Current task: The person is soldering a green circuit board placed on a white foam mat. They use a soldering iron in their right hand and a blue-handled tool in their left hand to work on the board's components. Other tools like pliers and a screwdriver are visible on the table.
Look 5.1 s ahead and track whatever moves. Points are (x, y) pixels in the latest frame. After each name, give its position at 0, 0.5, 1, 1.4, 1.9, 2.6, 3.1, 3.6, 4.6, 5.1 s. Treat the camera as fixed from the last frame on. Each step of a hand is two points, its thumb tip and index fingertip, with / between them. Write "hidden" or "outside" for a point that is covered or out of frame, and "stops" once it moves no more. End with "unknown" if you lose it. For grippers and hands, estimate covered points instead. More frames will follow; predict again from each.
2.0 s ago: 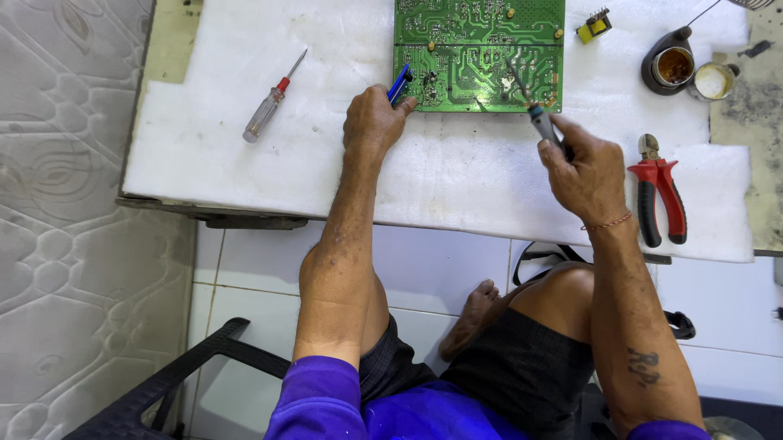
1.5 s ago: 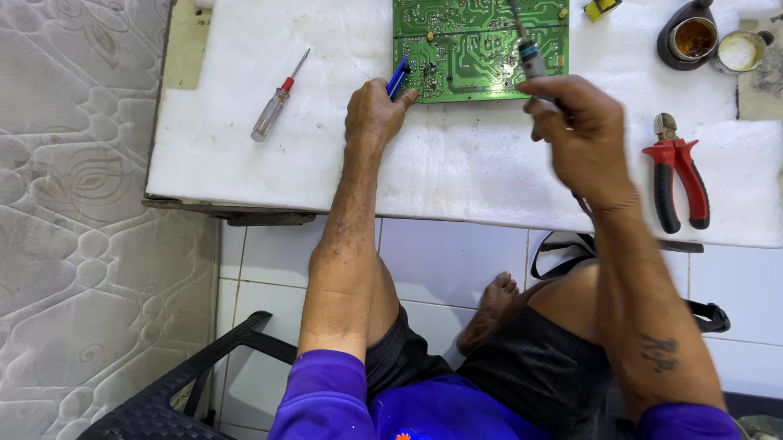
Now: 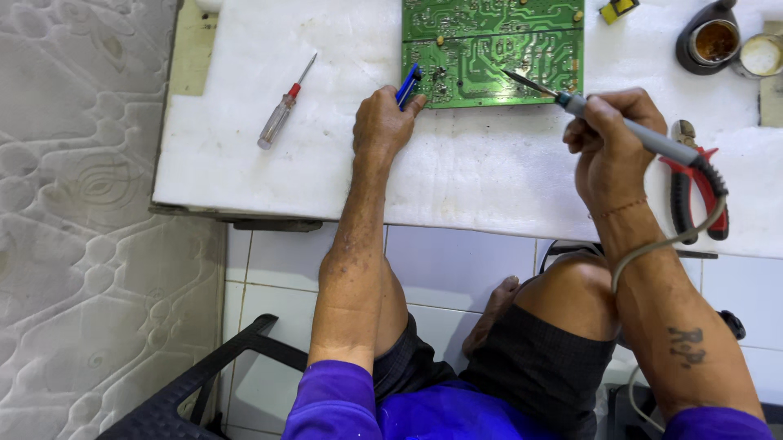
grey soldering iron: (612, 121) (715, 47) (635, 106) (595, 136) (607, 113) (583, 127) (577, 130) (573, 130) (575, 125) (559, 124)
right hand: (588, 104)/(597, 112) (770, 33)/(744, 80) outside (565, 106)/(566, 109) (585, 97)/(578, 79) (563, 108)/(568, 117) (557, 115)/(563, 122) (553, 113)/(557, 122) (552, 107)/(557, 105) (533, 106)/(539, 106)

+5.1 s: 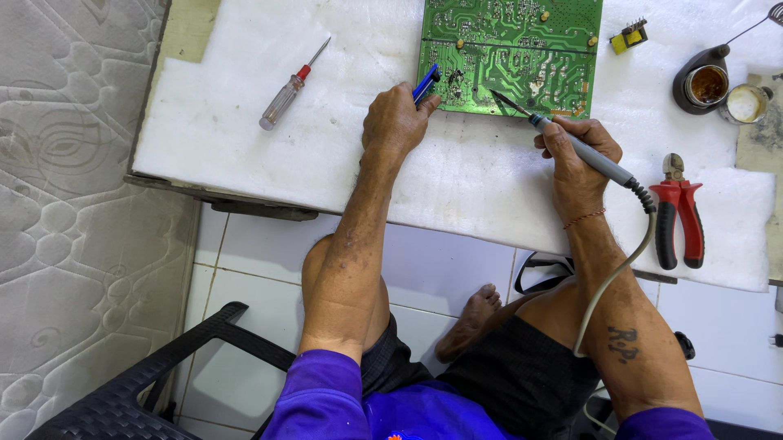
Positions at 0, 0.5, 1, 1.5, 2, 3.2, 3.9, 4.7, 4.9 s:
grey soldering iron: (570, 143) (572, 144) (574, 143) (574, 144) (583, 153) (579, 155) (554, 169) (571, 159) (572, 160)
right hand: (547, 123)/(552, 123) (551, 123)/(554, 123) (554, 122)/(557, 121) (554, 123)/(556, 123) (566, 133)/(569, 135) (559, 137)/(562, 137) (538, 150)/(545, 152) (553, 140)/(557, 144) (553, 142)/(558, 144)

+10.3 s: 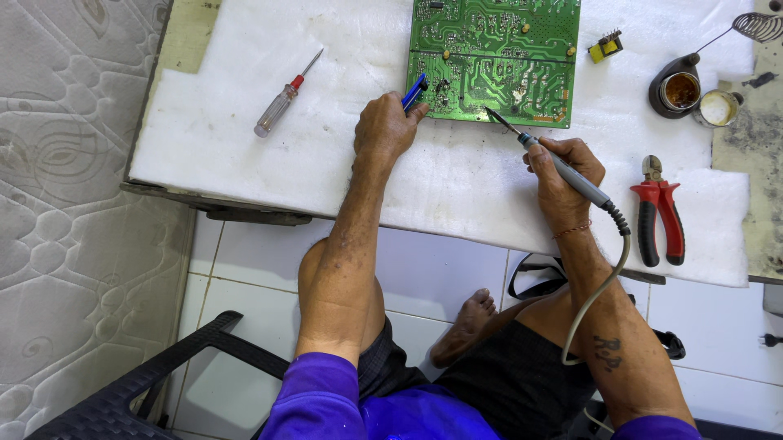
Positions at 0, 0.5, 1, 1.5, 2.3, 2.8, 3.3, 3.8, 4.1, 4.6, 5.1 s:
grey soldering iron: (555, 163) (555, 163) (550, 166) (552, 165) (554, 165) (555, 164) (555, 163) (556, 163) (555, 163) (552, 164) (537, 171)

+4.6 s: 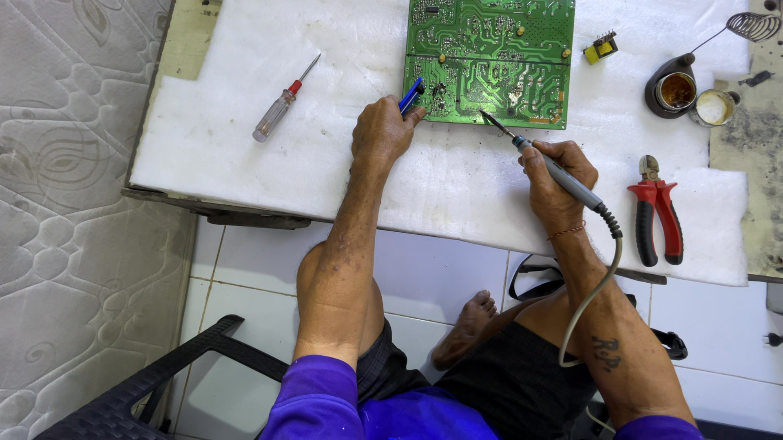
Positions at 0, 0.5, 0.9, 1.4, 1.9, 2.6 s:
grey soldering iron: (548, 165) (533, 172) (532, 174) (539, 170) stops

